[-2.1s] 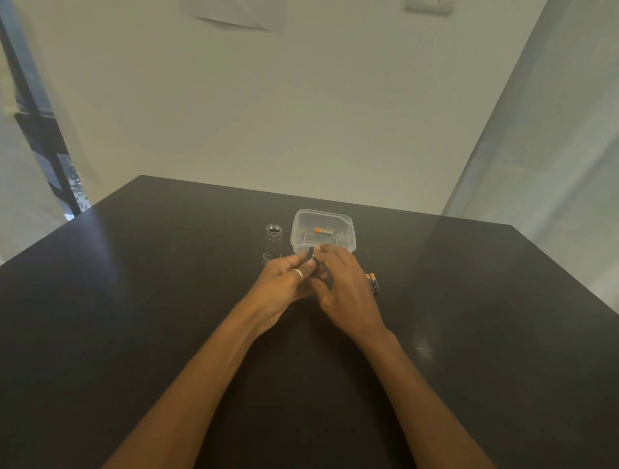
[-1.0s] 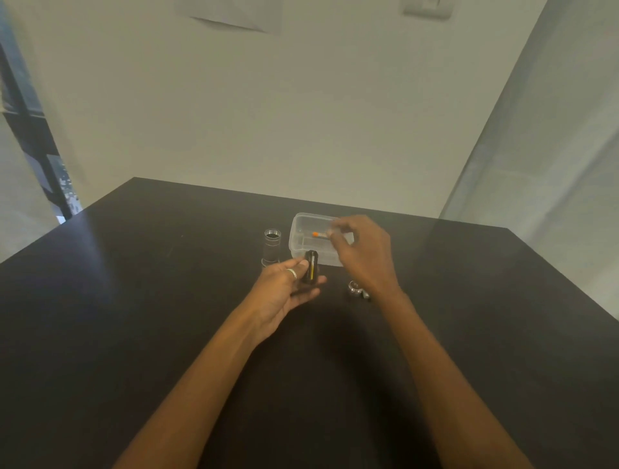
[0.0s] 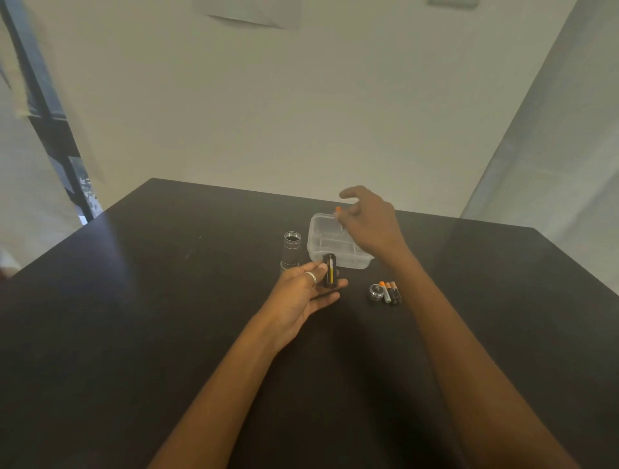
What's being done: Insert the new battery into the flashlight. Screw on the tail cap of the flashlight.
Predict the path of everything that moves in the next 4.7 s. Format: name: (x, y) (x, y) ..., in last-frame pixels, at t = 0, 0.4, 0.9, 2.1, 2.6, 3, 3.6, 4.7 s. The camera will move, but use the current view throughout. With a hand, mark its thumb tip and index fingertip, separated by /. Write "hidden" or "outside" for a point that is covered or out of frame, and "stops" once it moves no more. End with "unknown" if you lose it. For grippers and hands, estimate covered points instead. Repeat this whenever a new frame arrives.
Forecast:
black cylindrical battery holder: (330, 270) (328, 270) (329, 267) (342, 265) (341, 266) (350, 261) (368, 255) hidden
silver and orange battery: (340, 218) (340, 268) (332, 276) hidden hidden hidden hidden hidden
silver flashlight: (291, 250) (291, 250) (291, 250) (291, 250) (291, 250) (290, 252) (321, 258) (318, 260)
left hand: (325, 268)/(336, 265) (326, 269)/(343, 264) (336, 265)/(347, 261) (330, 256)/(334, 255) (302, 264)/(275, 231) (299, 257)/(286, 243) (322, 269)/(324, 240) (322, 271)/(320, 243)
right hand: (340, 209)/(339, 202) (338, 273)/(341, 269) (331, 284)/(335, 265) (332, 278)/(338, 262) (337, 275)/(347, 259) (351, 269)/(359, 254) (373, 257)/(365, 249) (382, 284)/(375, 268)

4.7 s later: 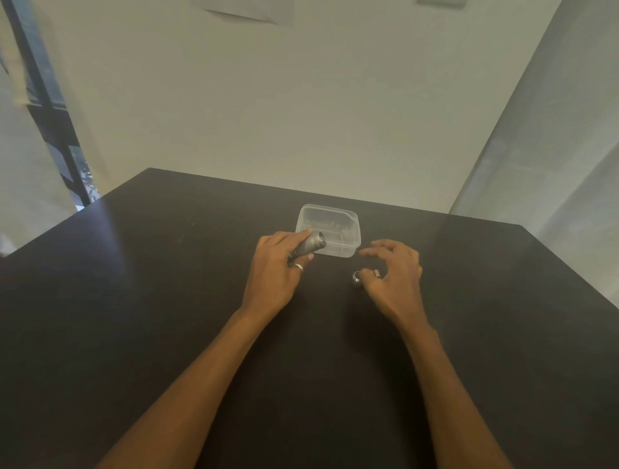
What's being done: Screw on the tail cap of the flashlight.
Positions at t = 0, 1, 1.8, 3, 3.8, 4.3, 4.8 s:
silver flashlight: (304, 247) (305, 252) (311, 261) stops
silver flashlight tail cap: (359, 278) (348, 248) (335, 258) (336, 261) (335, 258) stops
left hand: (307, 257)/(306, 230) (307, 261)/(307, 235) (309, 269)/(316, 243) (308, 270)/(320, 246) (309, 267)/(318, 242) stops
right hand: (364, 270)/(358, 256) (337, 256)/(345, 241) (333, 265)/(337, 249) (344, 253)/(335, 270) (337, 257)/(338, 256) (344, 250)/(341, 251) (342, 250)/(337, 255)

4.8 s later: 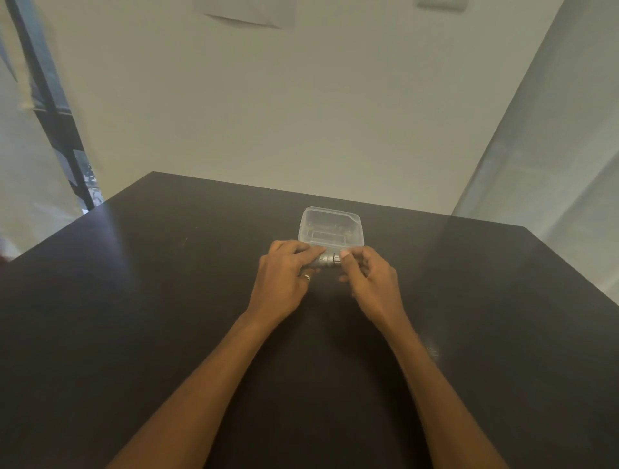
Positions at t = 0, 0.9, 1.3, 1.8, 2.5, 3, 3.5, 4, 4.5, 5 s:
silver flashlight: (315, 260) (315, 260) (314, 261) (315, 260) (314, 260) (313, 261) (316, 261) (317, 262) (317, 262) (330, 250)
silver flashlight tail cap: (338, 259) (336, 259) (336, 260) (336, 258) (336, 260) (334, 260) (336, 260) (335, 262) (335, 262) (351, 253)
left hand: (309, 270)/(320, 245) (306, 272)/(320, 246) (303, 272)/(318, 245) (303, 271)/(317, 245) (301, 271)/(316, 245) (301, 271)/(316, 246) (300, 272)/(317, 247) (304, 272)/(318, 247) (308, 270)/(319, 246) (325, 264)/(311, 243)
right hand: (346, 252)/(341, 257) (338, 251)/(335, 266) (338, 257)/(335, 264) (337, 265)/(338, 253) (339, 257)/(337, 257) (338, 257)/(334, 260) (337, 256)/(332, 266) (332, 263)/(335, 257) (334, 257)/(336, 256) (363, 241)/(371, 239)

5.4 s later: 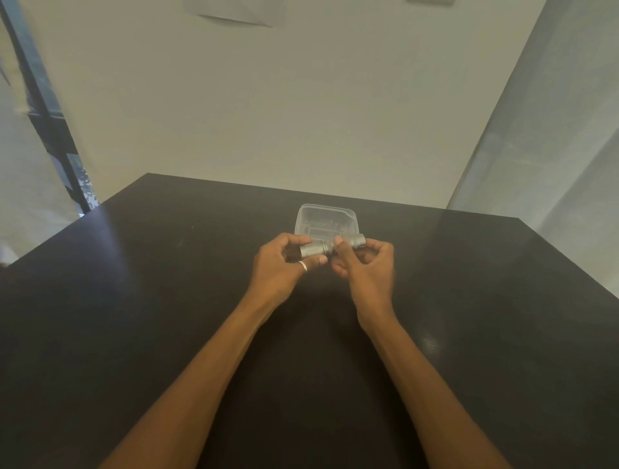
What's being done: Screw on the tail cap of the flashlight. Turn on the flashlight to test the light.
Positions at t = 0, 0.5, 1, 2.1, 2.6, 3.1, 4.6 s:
silver flashlight: (332, 246) (347, 245) (348, 246) (364, 246) (353, 241) (335, 241) (341, 237)
silver flashlight tail cap: (360, 241) (375, 240) (376, 237) (393, 241) (381, 240) (360, 235) (370, 231)
left hand: (325, 259)/(310, 241) (229, 212)/(279, 217) (229, 206)/(278, 212) (234, 211)/(281, 217) (294, 229)/(303, 240) (308, 239)/(316, 245) (320, 241)/(317, 235)
right hand: (342, 238)/(362, 238) (359, 235)/(376, 239) (360, 234)/(377, 234) (379, 233)/(392, 238) (366, 236)/(383, 237) (345, 238)/(363, 237) (358, 234)/(380, 227)

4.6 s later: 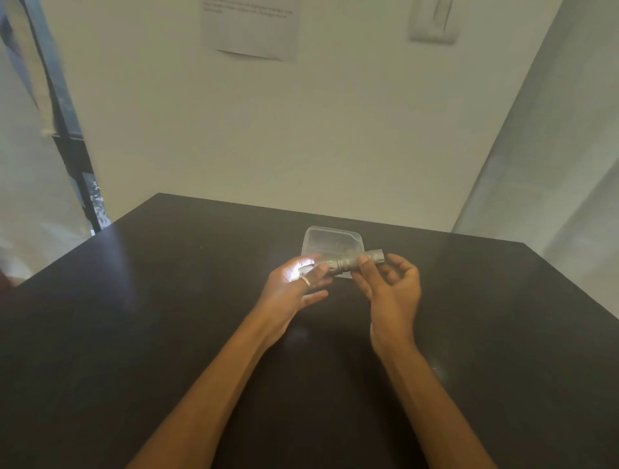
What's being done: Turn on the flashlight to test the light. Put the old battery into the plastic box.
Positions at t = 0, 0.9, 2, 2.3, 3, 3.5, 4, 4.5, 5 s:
silver flashlight: (348, 262) (350, 271) (287, 227) (259, 208) (250, 218) stops
silver flashlight tail cap: (377, 256) (379, 269) (299, 213) (263, 191) (250, 199) stops
silver and orange battery: (373, 300) (373, 300) (373, 300) (373, 300) (373, 300) (373, 300) (374, 299) (349, 274) (323, 247)
left hand: (327, 266)/(324, 259) (339, 279)/(328, 259) (274, 250)/(273, 231) (252, 230)/(249, 213) (254, 250)/(229, 231) (313, 276)/(291, 244) (318, 275)/(306, 241) (316, 273)/(311, 251) (317, 269)/(311, 253)
right hand: (365, 259)/(386, 252) (366, 267)/(376, 268) (275, 238)/(279, 231) (252, 219)/(263, 211) (260, 224)/(269, 223) (380, 283)/(372, 272) (375, 311)/(364, 287) (339, 237)/(353, 237) (341, 237)/(344, 240)

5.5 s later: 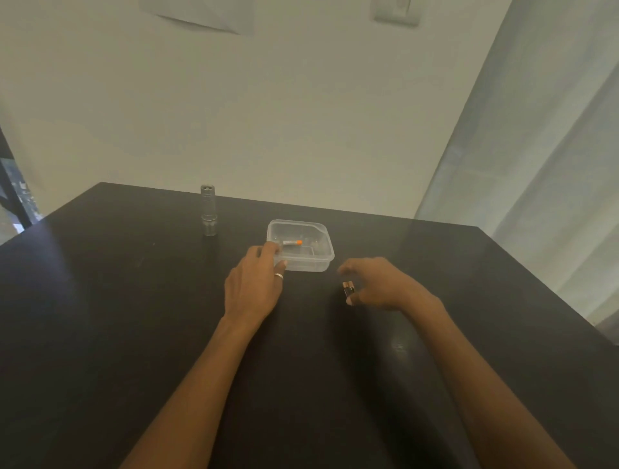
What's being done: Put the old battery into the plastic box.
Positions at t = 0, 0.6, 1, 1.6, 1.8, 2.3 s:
black and copper battery: (347, 291) (328, 239) (310, 241) (287, 244) stops
black and copper battery: (353, 290) (353, 290) (352, 289) (351, 288) (340, 248) (289, 249)
right hand: (349, 301)/(340, 273) (317, 243)/(333, 222) (286, 244)/(302, 240) (355, 288)/(354, 289) (345, 246)/(339, 245) (291, 244)/(286, 234)

